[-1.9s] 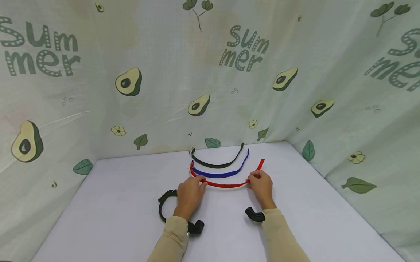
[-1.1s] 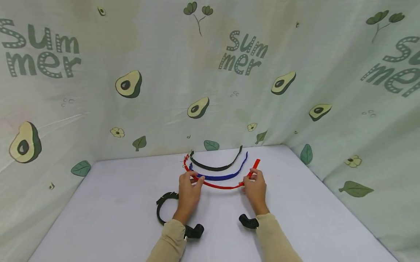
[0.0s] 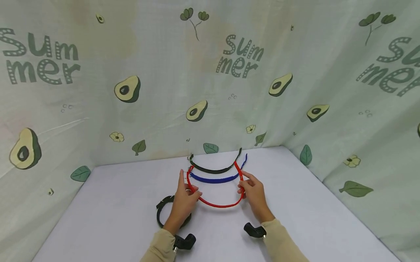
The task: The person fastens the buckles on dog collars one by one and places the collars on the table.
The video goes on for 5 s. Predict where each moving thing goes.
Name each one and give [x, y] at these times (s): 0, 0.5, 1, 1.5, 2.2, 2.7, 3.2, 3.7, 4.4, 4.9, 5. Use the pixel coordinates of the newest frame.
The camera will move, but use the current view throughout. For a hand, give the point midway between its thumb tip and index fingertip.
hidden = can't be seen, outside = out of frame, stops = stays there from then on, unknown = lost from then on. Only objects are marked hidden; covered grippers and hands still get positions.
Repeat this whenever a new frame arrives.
red dog collar: [219, 206] [219, 211] [220, 221] [218, 225] [217, 228] [217, 231] stops
left hand: [191, 182] [192, 183] [196, 182] [198, 180] [201, 182] [203, 184] [206, 185] [208, 185] [212, 186] [215, 185] [216, 185]
right hand: [242, 178] [241, 182] [237, 185] [230, 189] [226, 190] [221, 191] [219, 192] [220, 191] stops

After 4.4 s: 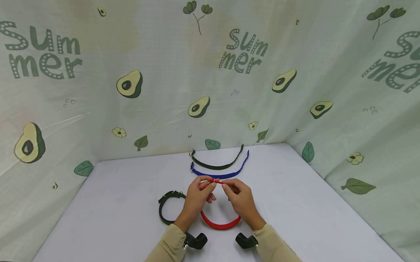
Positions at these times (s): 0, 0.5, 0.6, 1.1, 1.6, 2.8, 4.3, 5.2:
red dog collar: [220, 227] [221, 228] [221, 229] [221, 231] [223, 231] [222, 230] [225, 220] [224, 218]
left hand: [215, 183] [218, 182] [218, 182] [222, 186] [219, 186] [213, 184] [223, 188] [227, 187]
right hand: [223, 187] [224, 185] [224, 186] [222, 186] [220, 189] [222, 195] [235, 180] [231, 182]

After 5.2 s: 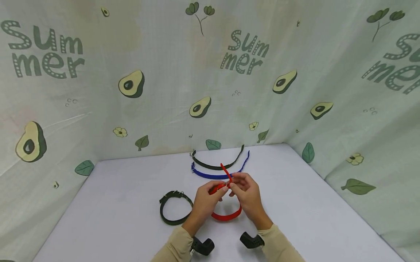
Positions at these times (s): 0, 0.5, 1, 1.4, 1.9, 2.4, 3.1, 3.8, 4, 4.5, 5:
left hand: [228, 187] [228, 187] [228, 188] [227, 186] [227, 186] [227, 186] [224, 185] [215, 179] [216, 179] [215, 177] [229, 186]

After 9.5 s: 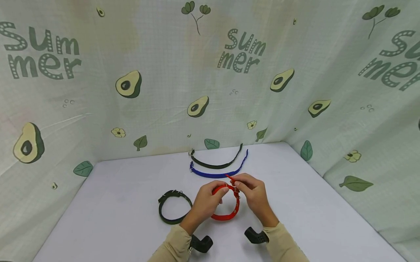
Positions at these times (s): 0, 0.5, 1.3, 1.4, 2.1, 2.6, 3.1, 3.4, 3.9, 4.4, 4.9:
red dog collar: [223, 218] [222, 217] [222, 219] [221, 218] [221, 218] [222, 217] [223, 219] [224, 222] [219, 223] [215, 217] [214, 213]
left hand: [230, 190] [229, 189] [230, 190] [230, 190] [227, 186] [222, 182] [222, 185] [221, 187] [211, 192] [205, 193] [202, 194]
right hand: [235, 182] [237, 184] [237, 188] [237, 188] [231, 184] [227, 186] [227, 187] [227, 187] [224, 191] [225, 196] [223, 192]

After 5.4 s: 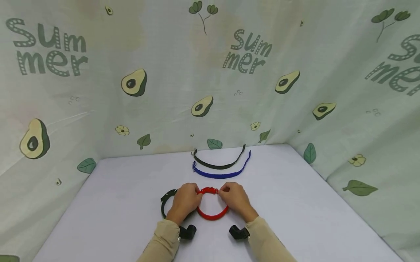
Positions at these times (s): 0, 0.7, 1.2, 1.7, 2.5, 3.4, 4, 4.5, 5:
blue dog collar: [222, 176] [222, 176] [222, 176] [224, 177] [228, 184] [230, 191] [229, 193] [229, 194] [229, 200]
left hand: [200, 198] [203, 189] [204, 180] [207, 178] [204, 182] [206, 185] [203, 179] [196, 167] [202, 168]
right hand: [221, 196] [237, 182] [242, 168] [242, 175] [250, 181] [251, 181] [253, 177] [262, 170] [251, 174]

